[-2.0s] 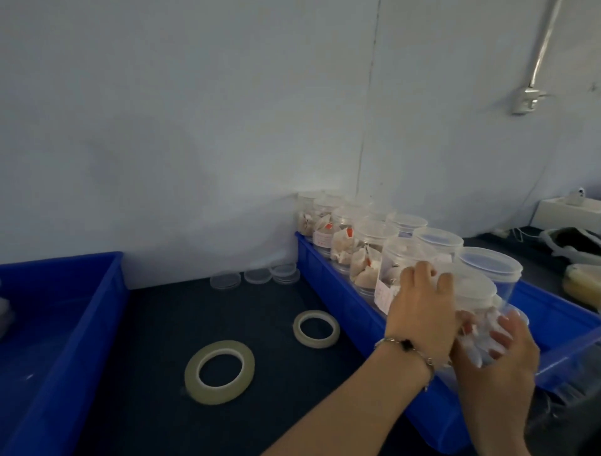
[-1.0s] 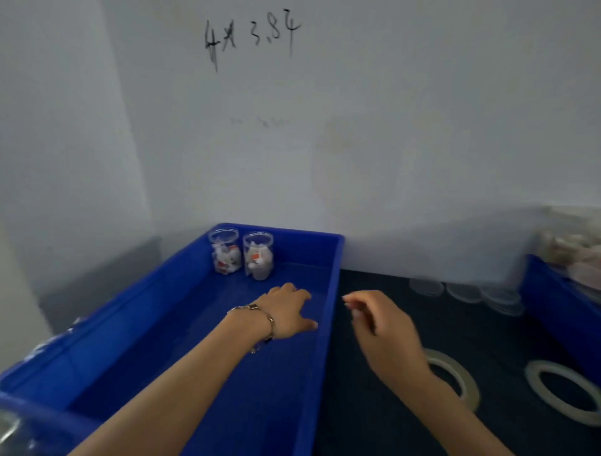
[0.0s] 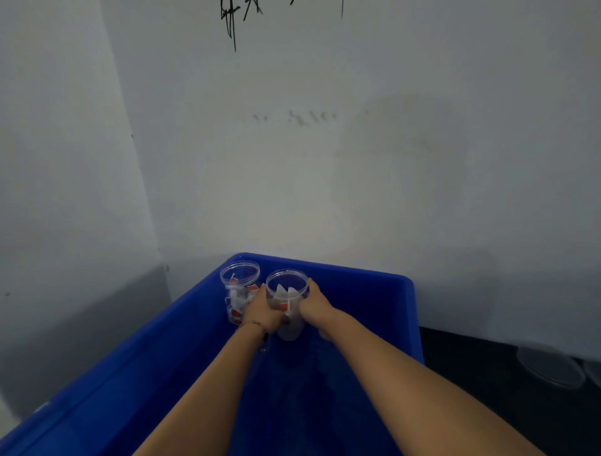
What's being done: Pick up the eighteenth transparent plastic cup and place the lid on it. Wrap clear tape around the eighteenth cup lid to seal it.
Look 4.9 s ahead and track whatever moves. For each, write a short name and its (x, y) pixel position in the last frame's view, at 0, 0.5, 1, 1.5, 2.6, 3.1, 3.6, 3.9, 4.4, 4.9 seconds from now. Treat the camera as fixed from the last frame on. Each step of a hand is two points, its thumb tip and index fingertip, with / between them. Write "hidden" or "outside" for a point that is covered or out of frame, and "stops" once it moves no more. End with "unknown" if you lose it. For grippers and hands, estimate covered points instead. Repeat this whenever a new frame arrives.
clear plastic cup of tea bags: (288, 304) (524, 439) outside outside outside outside outside outside outside outside
round clear plastic lid: (593, 372) (593, 372) (593, 372) outside outside outside outside outside outside outside
left hand: (287, 312)/(272, 288) outside/(479, 336) outside outside unknown
right hand: (288, 305)/(305, 279) (522, 432)/(585, 394) outside outside unknown

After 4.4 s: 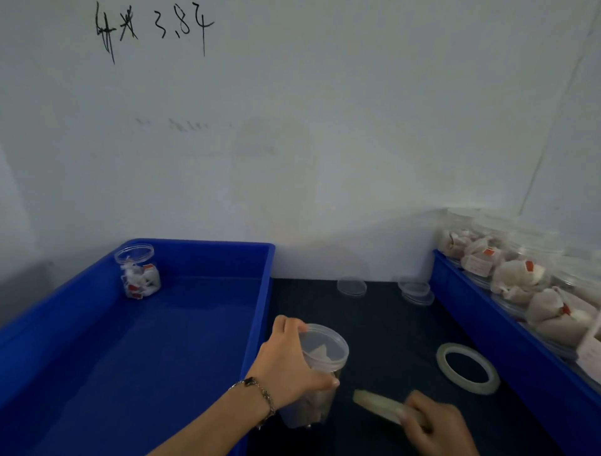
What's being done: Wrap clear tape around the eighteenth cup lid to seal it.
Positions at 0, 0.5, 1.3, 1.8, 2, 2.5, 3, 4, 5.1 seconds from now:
clear plastic cup of tea bags: (313, 381) (324, 394) (324, 384) (324, 384) (324, 384) (324, 384) (324, 384) (321, 387) (317, 384)
round clear plastic lid: (322, 345) (332, 363) (326, 362) (326, 362) (326, 362) (326, 362) (326, 362) (328, 363) (323, 352)
wide yellowish roll of clear tape: (391, 410) (389, 405) (397, 422) (399, 423) (414, 382) (409, 371) (389, 373) (399, 351) (359, 363)
left hand: (342, 379)/(313, 322) (358, 409)/(345, 344) (363, 412)/(339, 425) (324, 396)/(302, 400) (325, 392)/(294, 397) (320, 393)/(289, 396) (313, 381)/(287, 385) (338, 389)/(353, 349) (339, 379)/(347, 339)
right hand: (384, 408)/(400, 419) (383, 428)/(405, 442) (371, 436)/(368, 404) (373, 432)/(364, 420) (374, 419)/(378, 408) (371, 403)/(375, 397) (362, 392)/(358, 383) (366, 374)/(348, 338) (349, 399)/(352, 351)

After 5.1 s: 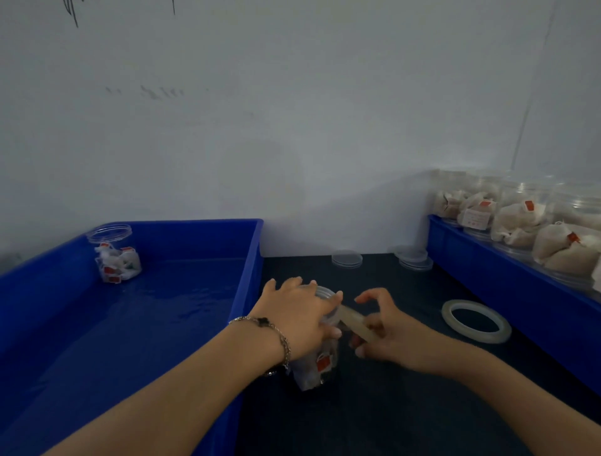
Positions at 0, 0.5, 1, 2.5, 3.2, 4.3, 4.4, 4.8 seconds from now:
clear plastic cup of tea bags: (316, 348) (308, 341) (307, 339) (303, 344) (291, 348) (283, 361) (284, 358) (283, 353)
round clear plastic lid: (319, 301) (311, 300) (312, 301) (308, 303) (297, 307) (292, 321) (292, 320) (292, 315)
wide yellowish roll of clear tape: (360, 325) (387, 319) (364, 297) (348, 297) (340, 318) (362, 309) (361, 307) (349, 290)
left hand: (339, 326)/(344, 287) (313, 323)/(339, 296) (304, 320)/(340, 299) (319, 318)/(331, 285) (317, 324)/(321, 298) (288, 358)/(332, 324) (281, 356)/(327, 331) (282, 352)/(325, 313)
right hand: (352, 349)/(351, 300) (358, 342)/(354, 296) (331, 316)/(330, 271) (344, 295)/(331, 269) (321, 336)/(324, 276) (347, 318)/(351, 250) (355, 307)/(350, 252) (345, 294)/(324, 248)

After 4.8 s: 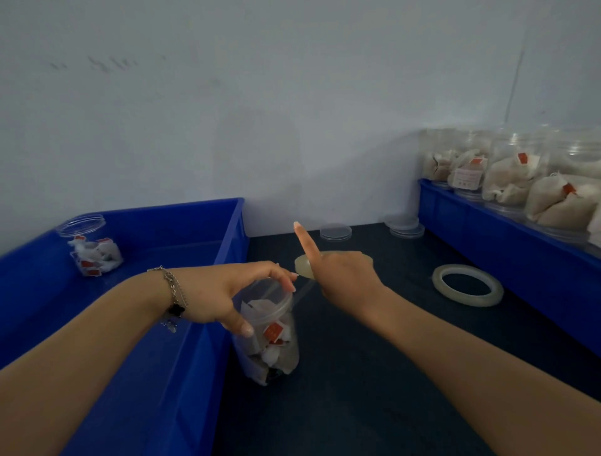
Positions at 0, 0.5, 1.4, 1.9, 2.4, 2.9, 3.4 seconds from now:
clear plastic cup of tea bags: (267, 334) (273, 337) (267, 337) (265, 339) (275, 319) (292, 352) (297, 339)
round clear plastic lid: (265, 296) (277, 287) (275, 289) (274, 290) (277, 269) (301, 294) (314, 292)
wide yellowish roll of clear tape: (331, 264) (318, 277) (315, 279) (301, 272) (297, 247) hidden hidden
left hand: (257, 335)/(300, 290) (316, 302)/(281, 254) (299, 292)/(280, 274) (300, 292)/(280, 286) (305, 270)/(295, 252) (333, 306)/(321, 283) (344, 302)/(341, 257)
right hand: (328, 268)/(299, 222) (301, 276)/(289, 221) (291, 291)/(283, 282) (292, 293)/(304, 302) (301, 262)/(312, 274) (301, 262)/(307, 271) (332, 297)/(322, 285)

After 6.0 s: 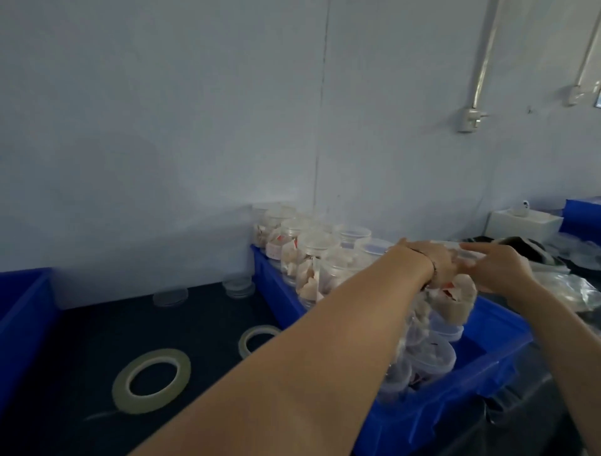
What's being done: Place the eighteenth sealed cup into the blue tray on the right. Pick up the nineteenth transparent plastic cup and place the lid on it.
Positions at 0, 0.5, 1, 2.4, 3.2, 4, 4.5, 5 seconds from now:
clear plastic cup of tea bags: (454, 290) (447, 301) hidden hidden hidden hidden hidden hidden
clear plastic cup of tea bags: outside outside outside outside (35, 346) (54, 367) (45, 373) (14, 393)
round clear plastic lid: (460, 255) (455, 275) hidden hidden hidden hidden hidden hidden
round clear plastic lid: (171, 297) (171, 297) (171, 297) (171, 297) (171, 297) (169, 299) (137, 325) (67, 340)
right hand: (457, 264)/(455, 251) (451, 259)/(453, 252) (376, 208)/(396, 191) outside (79, 342)/(68, 335) (162, 314)/(172, 299) (127, 321)/(136, 314) (41, 359)/(51, 333)

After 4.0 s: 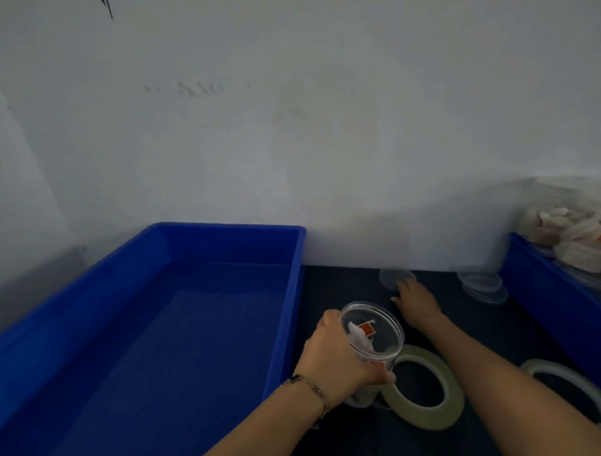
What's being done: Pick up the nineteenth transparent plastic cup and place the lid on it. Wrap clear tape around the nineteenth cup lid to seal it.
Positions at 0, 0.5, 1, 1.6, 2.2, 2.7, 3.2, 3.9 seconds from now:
clear plastic cup of tea bags: (366, 355) (363, 362) (376, 403) outside (383, 430) outside (379, 428) (365, 406)
round clear plastic lid: (397, 279) (388, 308) (405, 344) (415, 364) (418, 360) (414, 402) (398, 352) (366, 359)
wide yellowish roll of clear tape: (421, 386) (421, 386) (421, 386) (421, 386) (421, 386) (421, 386) (421, 386) (464, 420)
left hand: (396, 371)/(352, 313) (394, 373)/(352, 316) (416, 402)/(392, 325) (398, 388)/(409, 367) (460, 434)/(372, 266) (408, 400)/(431, 375) (440, 416)/(376, 283) (390, 416)/(357, 312)
right hand: (395, 296)/(401, 281) (386, 304)/(388, 296) (402, 370)/(390, 331) (413, 365)/(367, 307) (411, 345)/(392, 286) (437, 415)/(360, 325) (377, 309)/(367, 314) (447, 429)/(460, 425)

